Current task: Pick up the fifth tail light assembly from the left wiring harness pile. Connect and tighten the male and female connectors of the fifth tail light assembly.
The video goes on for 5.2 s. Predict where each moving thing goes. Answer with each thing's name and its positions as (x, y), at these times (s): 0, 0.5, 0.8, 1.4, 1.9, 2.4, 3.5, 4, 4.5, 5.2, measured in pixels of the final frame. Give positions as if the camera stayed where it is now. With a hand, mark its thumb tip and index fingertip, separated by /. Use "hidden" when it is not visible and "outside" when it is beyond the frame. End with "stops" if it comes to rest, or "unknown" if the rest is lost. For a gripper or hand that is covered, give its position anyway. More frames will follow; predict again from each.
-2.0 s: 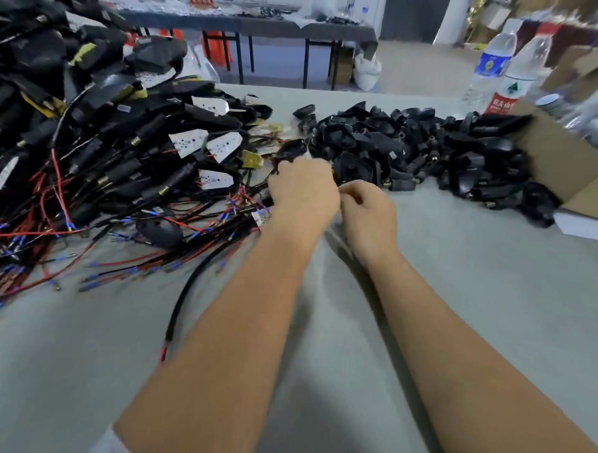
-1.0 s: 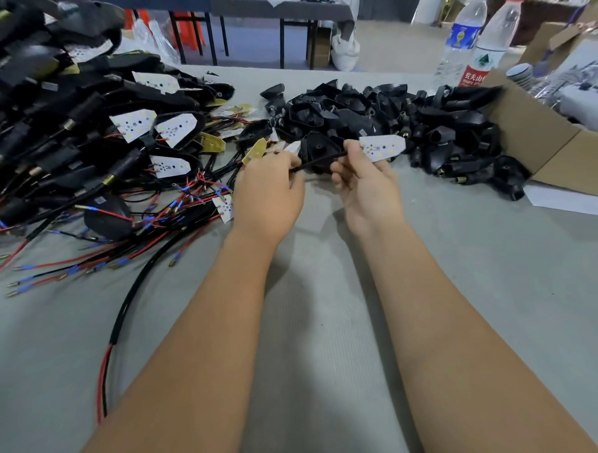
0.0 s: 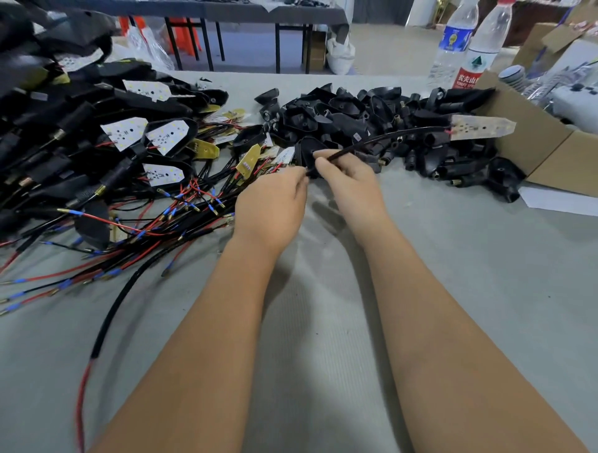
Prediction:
white LED board with cable: (480, 127) (435, 126) (488, 200) (501, 214) (514, 219) (511, 232) (502, 215) (496, 222) (489, 222) (435, 217)
black tail light housing: (307, 152) (307, 152) (307, 152) (307, 152) (311, 174) (310, 176) (319, 163) stops
left hand: (302, 172)/(300, 184) (320, 180)/(319, 205) (309, 173)/(298, 202) (295, 191)/(300, 183) (308, 196)/(297, 178) (308, 191)/(305, 184) (299, 179)/(294, 157) (306, 181)/(285, 148) (292, 156)/(310, 150) (278, 155)/(294, 145)
right hand: (318, 160)/(312, 156) (342, 160)/(324, 175) (364, 143)/(343, 159) (340, 166)/(334, 165) (357, 166)/(351, 165) (358, 164)/(351, 161) (342, 161)/(341, 159) (328, 168)/(329, 165) (316, 166)/(315, 165) (336, 154)/(329, 162)

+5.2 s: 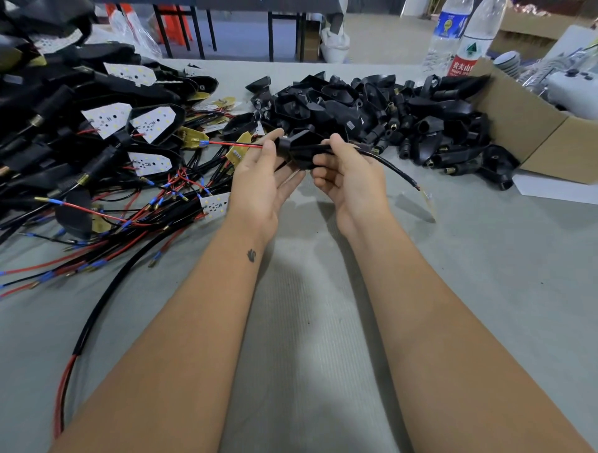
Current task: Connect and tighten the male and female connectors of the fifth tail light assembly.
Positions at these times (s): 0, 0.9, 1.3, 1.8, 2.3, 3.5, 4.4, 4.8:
white LED board with cable: (429, 205) (398, 171) (355, 152) (329, 141) (320, 155) (308, 235) (337, 288) (310, 295)
black tail light housing: (305, 148) (300, 149) (304, 144) (296, 143) (306, 149) (301, 245) (325, 278) (312, 287)
left hand: (268, 142)/(285, 131) (258, 135)/(276, 132) (258, 136)/(280, 131) (255, 137)/(269, 138) (274, 141)/(291, 140) (321, 181)/(321, 207) (223, 130)/(241, 130) (269, 143)/(283, 139)
right hand: (328, 140)/(321, 149) (342, 139)/(334, 144) (310, 154)/(311, 154) (336, 150)/(332, 141) (326, 156)/(320, 159) (319, 140)/(313, 157) (278, 216)/(282, 222) (365, 166)/(359, 137)

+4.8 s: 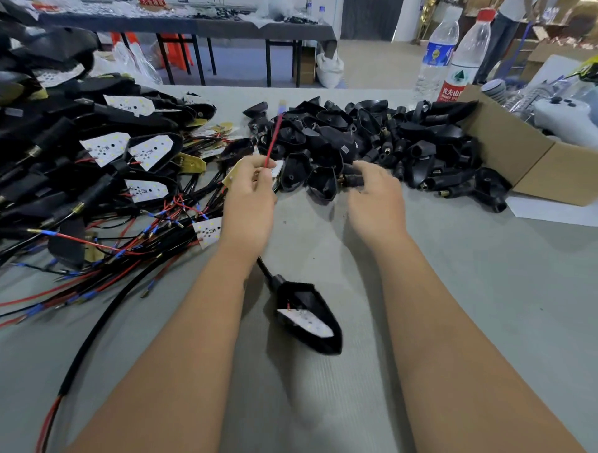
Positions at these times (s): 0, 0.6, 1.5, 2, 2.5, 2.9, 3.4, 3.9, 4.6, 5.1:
white LED board with cable: (306, 322) (300, 331) (304, 331) (309, 327) (304, 336) (302, 336) (301, 336) (300, 335) (290, 345) (291, 346)
black tail light housing: (308, 315) (296, 325) (297, 326) stops
black connector stem with brass thread: (351, 180) (349, 192) (332, 183) (310, 196) (309, 188) (346, 176) (344, 172) (335, 179) (326, 183) (306, 187)
left hand: (264, 169)/(278, 165) (270, 182)/(284, 179) (288, 186)/(293, 195) (270, 177)/(279, 183) (293, 174)/(298, 185) (285, 174)/(289, 187) (290, 180)/(287, 193) (284, 178)/(283, 191) (291, 179)/(291, 195) (287, 174)/(297, 186)
right hand: (360, 190)/(353, 161) (350, 197)/(357, 180) (349, 154)/(329, 168) (316, 166)/(301, 179) (317, 163)/(303, 170) (365, 168)/(345, 167) (351, 162)/(346, 161) (340, 167)/(338, 165) (329, 166)/(327, 173) (300, 185)/(308, 175)

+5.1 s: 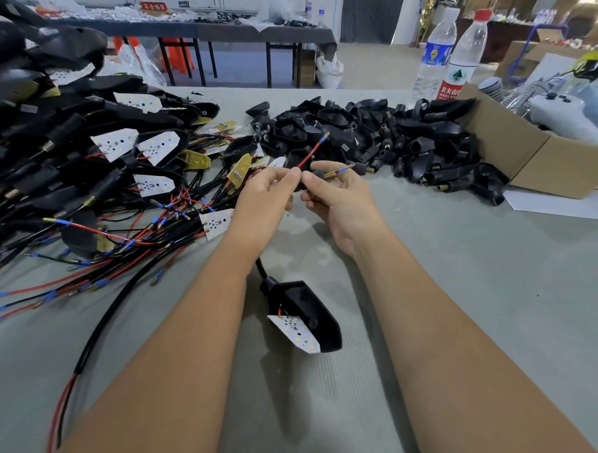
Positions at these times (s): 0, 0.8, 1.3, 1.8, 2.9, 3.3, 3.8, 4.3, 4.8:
white LED board with cable: (295, 333) (291, 339) (289, 352) (263, 335) (258, 353) (257, 349) (258, 348) (257, 367) (256, 357)
black tail light housing: (305, 315) (305, 321) (303, 334) (296, 339) (297, 343) (297, 340) (299, 339) (300, 340) (304, 326)
black connector stem with brass thread: (309, 178) (302, 174) (309, 176) (318, 174) (320, 177) (318, 176) (319, 178) (322, 181) (316, 176)
left hand: (291, 168)/(300, 180) (279, 166)/(288, 181) (281, 173)/(293, 173) (263, 161)/(271, 152) (279, 188)/(293, 188) (278, 183)/(287, 182) (283, 182)/(291, 180) (285, 181)/(294, 179) (289, 176)/(293, 180)
right hand: (303, 178)/(311, 168) (317, 166)/(313, 158) (326, 165)/(314, 154) (338, 169)/(328, 163) (340, 169)/(329, 166) (320, 179)/(328, 164) (321, 177)/(330, 165) (326, 170)/(328, 171) (321, 171)/(321, 166)

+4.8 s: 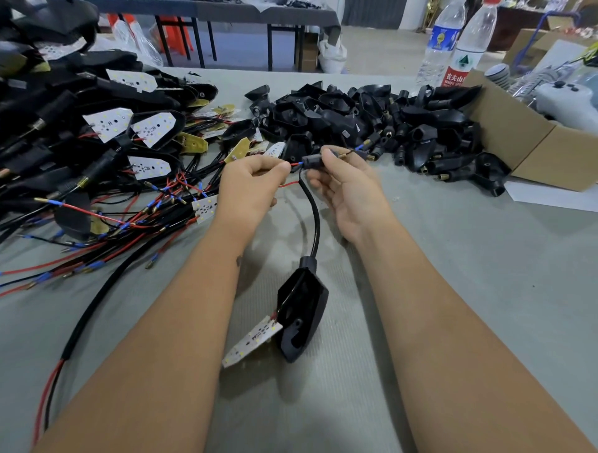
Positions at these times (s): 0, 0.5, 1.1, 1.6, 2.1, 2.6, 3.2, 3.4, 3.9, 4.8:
white LED board with cable: (252, 341) (258, 341) (267, 350) (293, 343) (286, 316) (259, 290) (261, 288) (264, 286) (261, 290) (260, 222)
black tail light housing: (300, 312) (303, 310) (302, 308) (308, 304) (310, 303) (276, 286) (274, 285) (274, 283) (274, 284) (269, 227)
black connector stem with brass thread: (316, 162) (314, 161) (309, 164) (330, 157) (341, 155) (328, 159) (330, 165) (321, 168) (309, 172) (291, 175)
left hand: (288, 161)/(291, 165) (281, 162)/(288, 166) (282, 163)/(285, 161) (300, 174)/(296, 168) (304, 176)/(307, 176) (296, 174)/(305, 172) (297, 177)/(302, 179) (297, 175)/(296, 173) (299, 163)/(299, 187) (287, 153)/(285, 159)
right hand: (320, 157)/(321, 152) (317, 159)/(319, 153) (307, 167)/(313, 160) (325, 155)/(332, 154) (339, 153)/(342, 150) (321, 159)/(324, 159) (322, 160)/(325, 162) (313, 158)/(315, 168) (329, 151)/(311, 159) (297, 164)/(292, 180)

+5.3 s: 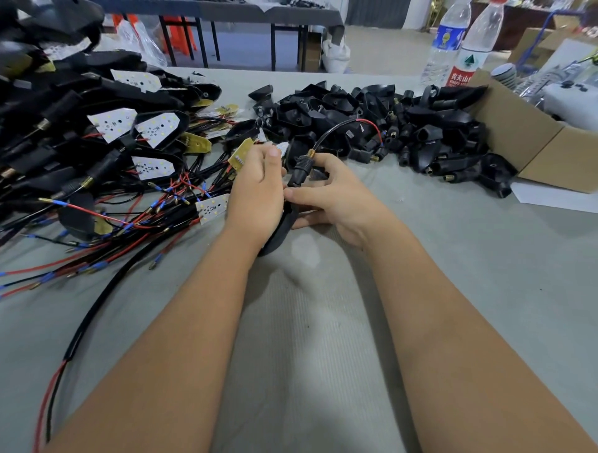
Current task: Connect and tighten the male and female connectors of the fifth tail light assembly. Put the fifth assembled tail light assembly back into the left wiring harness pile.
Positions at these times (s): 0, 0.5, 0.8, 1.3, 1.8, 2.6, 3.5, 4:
white LED board with cable: (275, 202) (286, 181) (294, 174) (291, 170) (284, 167) (266, 160) (143, 89) (50, 36)
black tail light housing: (279, 229) (293, 188) (289, 181) (293, 187) (277, 169) (254, 163) (81, 56) (48, 8)
black connector stem with brass thread: (302, 169) (342, 161) (348, 157) (338, 153) (332, 153) (317, 156) (93, 127) hidden
left hand: (269, 144)/(280, 153) (301, 175)/(297, 177) (300, 176)/(291, 170) (280, 149)/(278, 170) (274, 147)/(272, 150) (258, 137)/(255, 142) (103, 53)/(99, 26) (247, 124)/(261, 110)
right hand: (282, 195)/(295, 163) (310, 174)/(335, 150) (318, 168)/(342, 146) (309, 172)/(331, 142) (369, 138)/(331, 141) (363, 144)/(356, 158) (105, 189)/(66, 169) (270, 189)/(260, 154)

